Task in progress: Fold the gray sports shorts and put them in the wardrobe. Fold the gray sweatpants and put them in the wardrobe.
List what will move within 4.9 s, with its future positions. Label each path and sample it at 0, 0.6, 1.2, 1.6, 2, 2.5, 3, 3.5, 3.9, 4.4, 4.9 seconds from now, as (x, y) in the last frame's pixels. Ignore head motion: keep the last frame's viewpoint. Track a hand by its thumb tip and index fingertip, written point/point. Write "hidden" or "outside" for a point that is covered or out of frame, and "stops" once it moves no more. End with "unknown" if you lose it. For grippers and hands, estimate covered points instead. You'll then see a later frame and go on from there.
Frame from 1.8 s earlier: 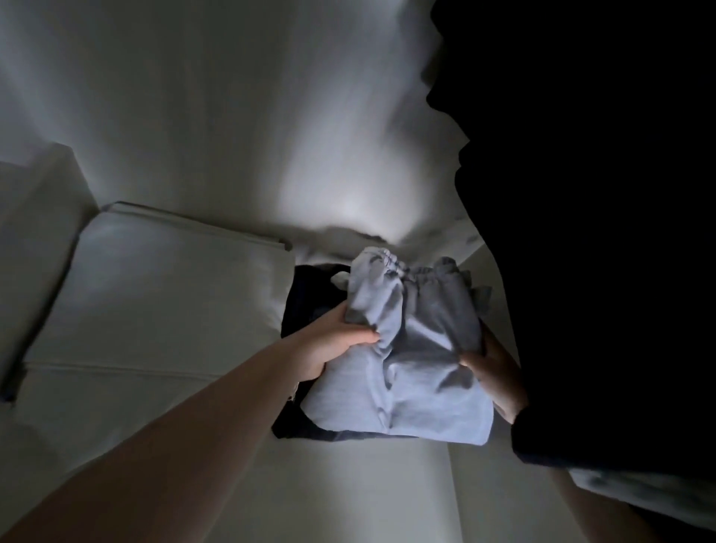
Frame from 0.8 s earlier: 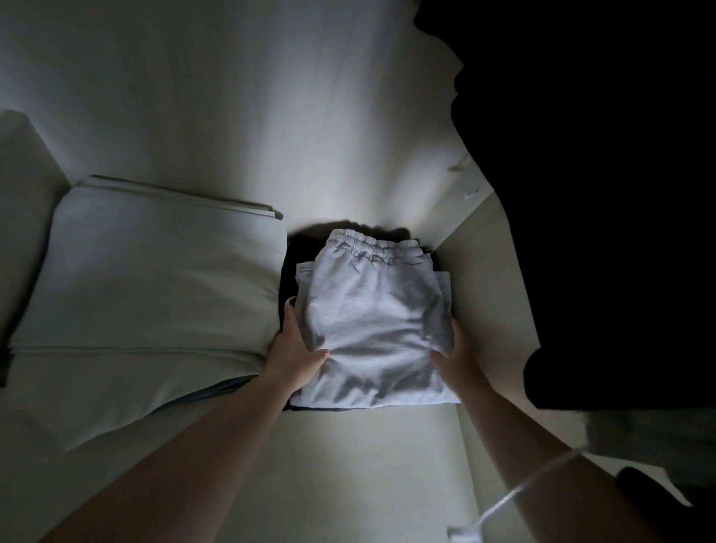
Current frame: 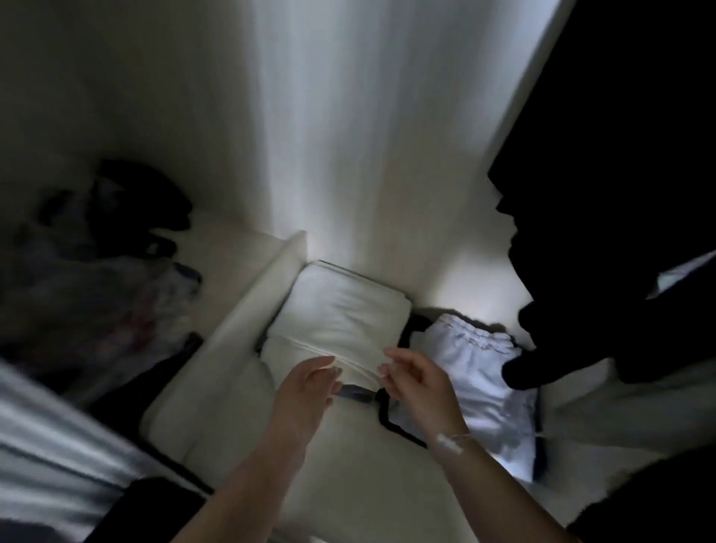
left hand: (339, 370)/(337, 361) outside unknown
right hand: (391, 366)/(382, 356) outside unknown

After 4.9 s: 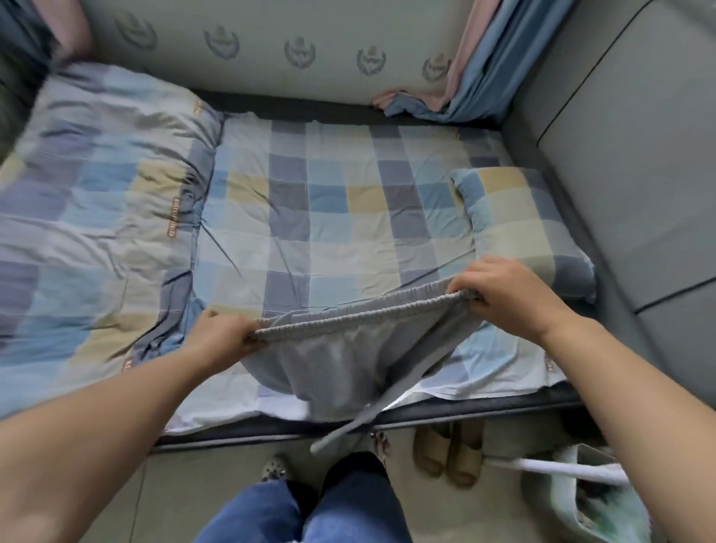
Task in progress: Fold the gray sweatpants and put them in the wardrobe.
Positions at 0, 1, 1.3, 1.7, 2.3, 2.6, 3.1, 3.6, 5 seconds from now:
gray drawstring sports shorts: (352, 353) (349, 278) (350, 189) (343, 104) (321, 287) (321, 316) (320, 321) (299, 322) (333, 320)
left hand: (265, 336)/(261, 334) (234, 218)/(223, 219) (203, 80)/(202, 77) (202, 65)/(203, 62) (263, 370)/(244, 359) (266, 424)/(245, 410) (271, 419)/(264, 422) (243, 381)/(233, 376) (360, 373)/(363, 346)
right hand: (467, 301)/(450, 292) (462, 232)/(459, 234) (476, 110)/(461, 109) (478, 94)/(458, 83) (402, 345)/(394, 341) (393, 392)/(387, 386) (358, 372)/(350, 372) (252, 311)/(249, 302) (346, 274)/(340, 261)

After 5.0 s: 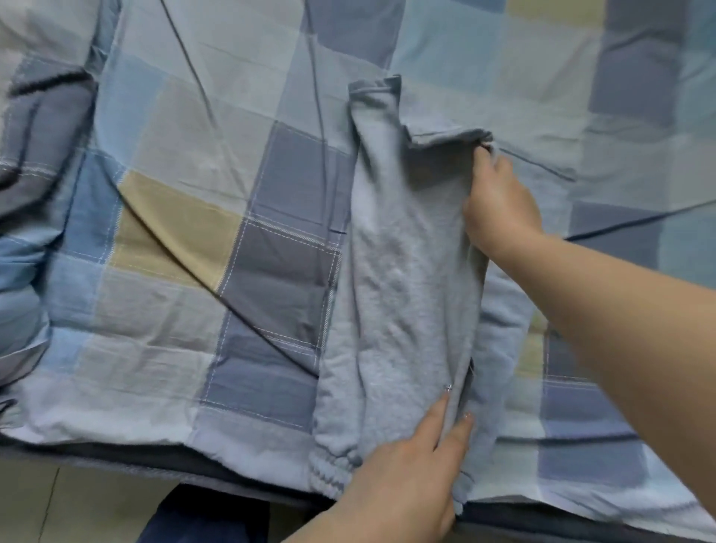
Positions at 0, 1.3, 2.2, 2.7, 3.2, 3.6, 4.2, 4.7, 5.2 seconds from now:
gray drawstring sports shorts: (414, 302) (475, 314) (450, 403) (528, 381) (514, 309) (492, 292) (485, 300) (495, 295) (503, 300)
left hand: (447, 479)/(473, 404) (364, 443)/(369, 434) outside (426, 360)/(423, 384) (475, 206)/(480, 218) (383, 331)/(382, 327) (354, 346)/(356, 350) (408, 267)/(402, 279) (477, 291)/(497, 231)
right hand: (484, 192)/(481, 150) (495, 438)/(470, 443) outside (609, 435)/(583, 437) (619, 256)/(588, 264) (537, 390)/(536, 391) (533, 422)/(537, 421) (562, 330)/(557, 338) (503, 280)/(528, 233)

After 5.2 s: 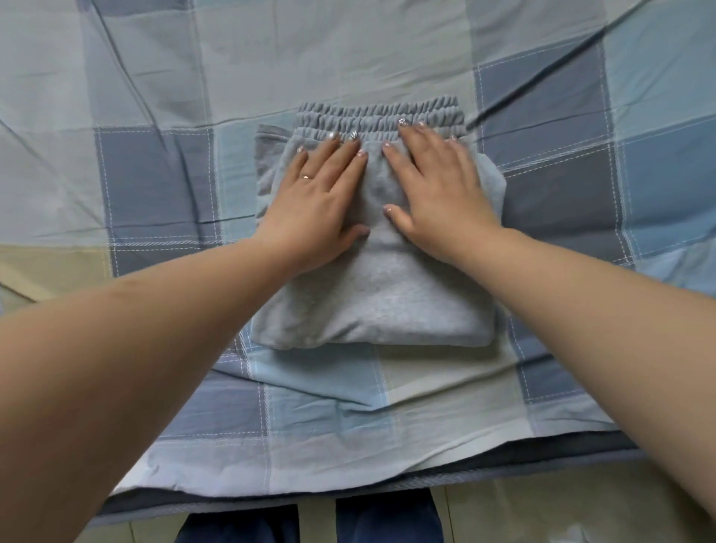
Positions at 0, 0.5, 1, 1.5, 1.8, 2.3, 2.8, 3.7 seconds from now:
gray drawstring sports shorts: (378, 230) (378, 230) (378, 230) (377, 231) (377, 247) (265, 527) hidden hidden
left hand: (364, 225)/(356, 148) (352, 222)/(334, 150) (351, 300)/(322, 249) (320, 236)/(280, 199) (328, 244)/(316, 235) (226, 395)/(233, 376) unknown
right hand: (385, 202)/(390, 135) (392, 201)/(403, 138) (404, 307)/(410, 266) (435, 234)/(452, 206) (428, 257)/(446, 228) (381, 499)/(403, 449) unknown

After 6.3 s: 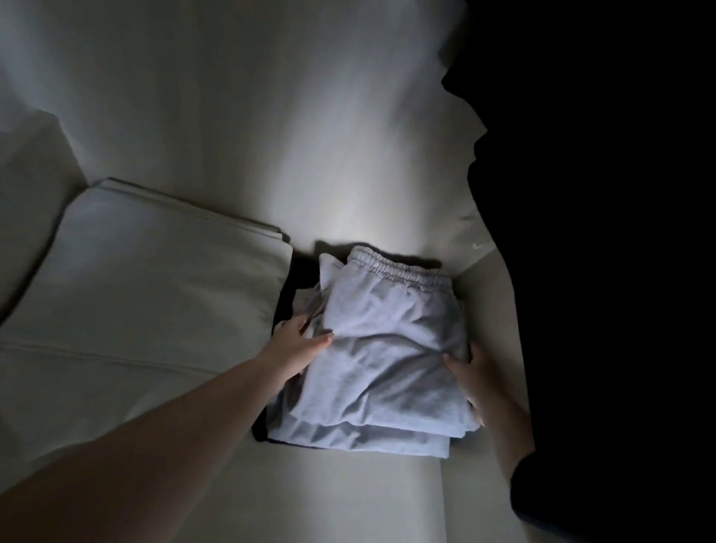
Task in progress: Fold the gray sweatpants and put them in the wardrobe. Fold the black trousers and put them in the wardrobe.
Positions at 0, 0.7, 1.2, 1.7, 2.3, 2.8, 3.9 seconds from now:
gray drawstring sports shorts: (386, 345) (375, 364) (395, 396) (395, 396) (395, 396) (395, 396) hidden
left hand: (333, 335)/(319, 317) (304, 389)/(303, 364) (232, 428)/(236, 410) unknown
right hand: (444, 359)/(455, 343) (424, 394)/(447, 350) (306, 468)/(291, 461) unknown

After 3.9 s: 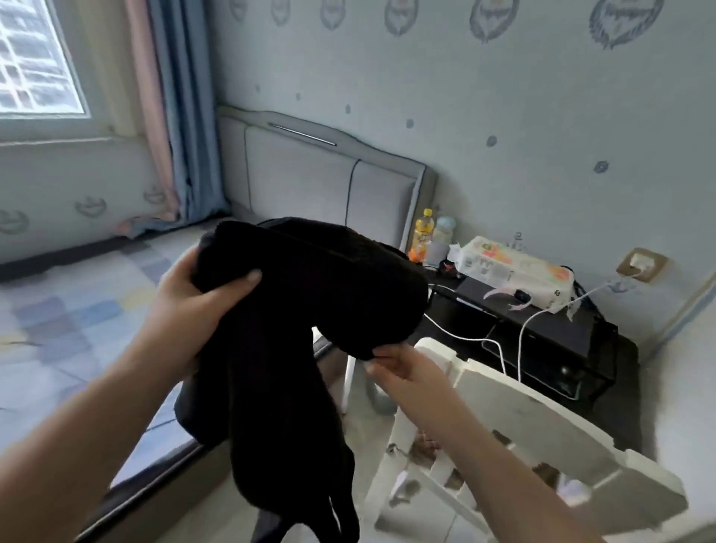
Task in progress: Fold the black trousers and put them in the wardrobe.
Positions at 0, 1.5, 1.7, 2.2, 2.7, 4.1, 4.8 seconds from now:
black trousers: (285, 347) outside outside outside outside outside outside
left hand: (260, 274)/(247, 246) outside outside outside outside outside outside
right hand: (362, 366)/(368, 349) outside outside (2, 196)/(0, 188) outside outside outside

